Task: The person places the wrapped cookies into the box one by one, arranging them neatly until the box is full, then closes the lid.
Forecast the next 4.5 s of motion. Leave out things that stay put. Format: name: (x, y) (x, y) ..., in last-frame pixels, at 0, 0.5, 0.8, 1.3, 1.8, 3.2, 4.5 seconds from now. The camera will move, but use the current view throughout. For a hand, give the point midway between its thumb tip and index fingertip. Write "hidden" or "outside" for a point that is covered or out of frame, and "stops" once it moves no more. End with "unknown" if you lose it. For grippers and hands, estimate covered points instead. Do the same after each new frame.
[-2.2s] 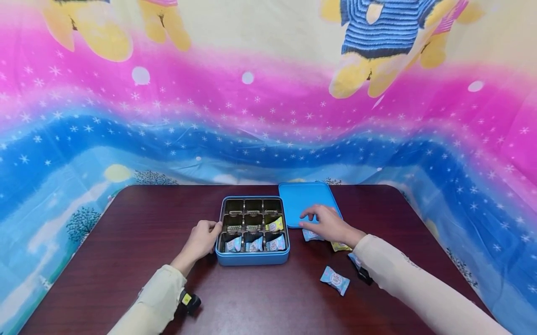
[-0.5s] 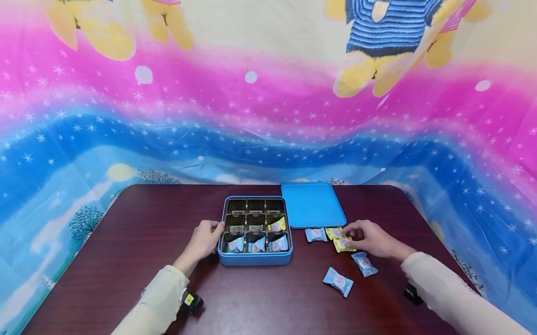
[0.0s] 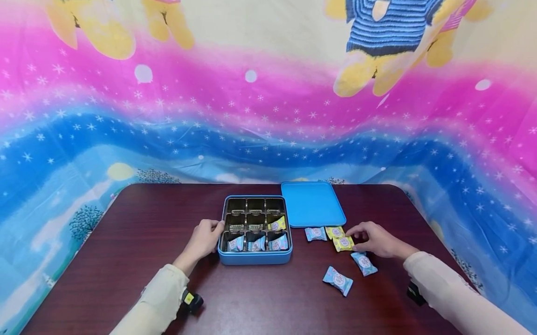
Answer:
yellow wrapped cookie: (343, 244) (344, 244) (345, 244) (345, 244) (346, 243) (336, 234) (315, 227)
right hand: (352, 243) (350, 247) (351, 247) (353, 246) (353, 245) (343, 236) (321, 228)

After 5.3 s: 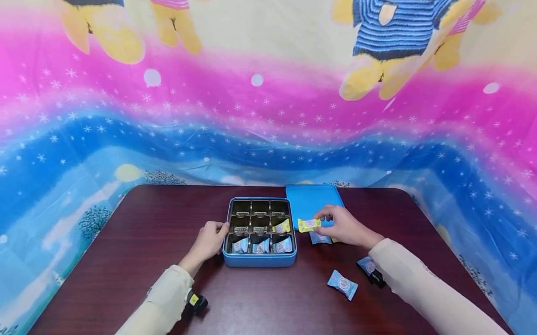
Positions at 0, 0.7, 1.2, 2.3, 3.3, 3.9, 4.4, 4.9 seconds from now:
yellow wrapped cookie: (310, 224) (297, 223) (289, 223) (276, 222) (265, 223) (261, 225) stops
right hand: (316, 227) (303, 226) (295, 225) (281, 224) (271, 223) (266, 225) stops

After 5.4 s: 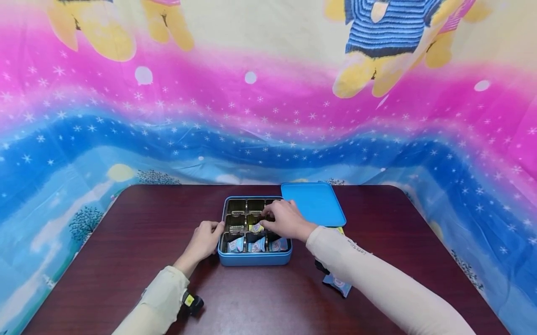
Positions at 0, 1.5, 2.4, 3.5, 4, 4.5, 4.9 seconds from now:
right hand: (263, 222) (287, 217) (305, 221) (328, 225) (333, 231) (337, 234) (338, 237)

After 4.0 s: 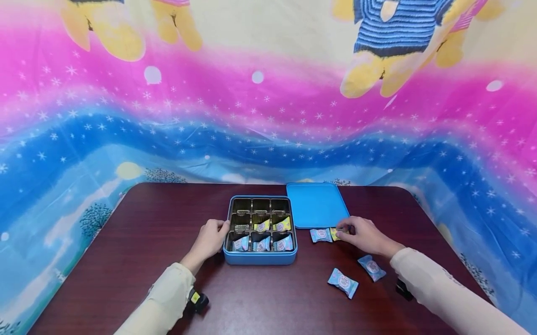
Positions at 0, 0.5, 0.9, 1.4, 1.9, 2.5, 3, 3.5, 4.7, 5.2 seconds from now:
yellow wrapped cookie: (338, 234) (338, 234) (339, 235) (339, 236) (340, 237) (341, 238) (339, 232) (334, 229) (322, 222) (315, 218)
right hand: (339, 232) (343, 235) (344, 238) (344, 238) (345, 238) (346, 240) (345, 236) (340, 233) (327, 225) (320, 222)

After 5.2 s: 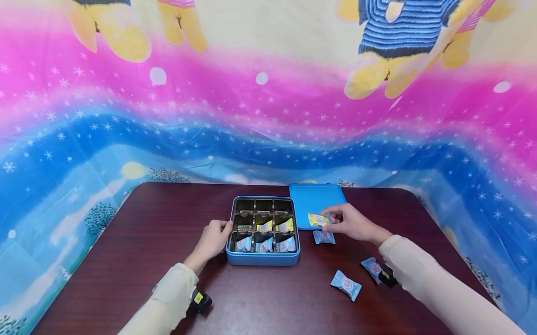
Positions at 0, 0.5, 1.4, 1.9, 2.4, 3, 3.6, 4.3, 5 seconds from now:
yellow wrapped cookie: (319, 220) (313, 219) (302, 221) (297, 220) (290, 219) (281, 220) (273, 221) (262, 222) (252, 221)
right hand: (324, 223) (317, 222) (307, 223) (301, 223) (295, 223) (285, 223) (277, 223) (266, 223) (255, 224)

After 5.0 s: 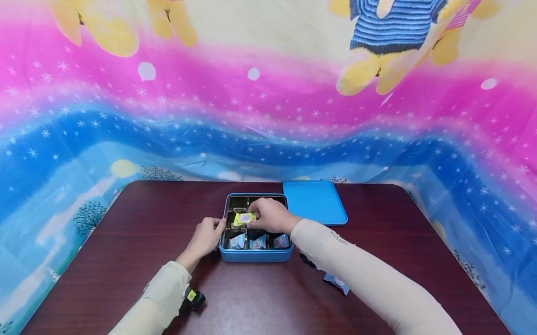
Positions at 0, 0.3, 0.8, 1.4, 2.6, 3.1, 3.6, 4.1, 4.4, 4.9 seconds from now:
right hand: (248, 221) (246, 220) (243, 221) (239, 223) (240, 218) (248, 217) (258, 218) (262, 225) (267, 224) (280, 222)

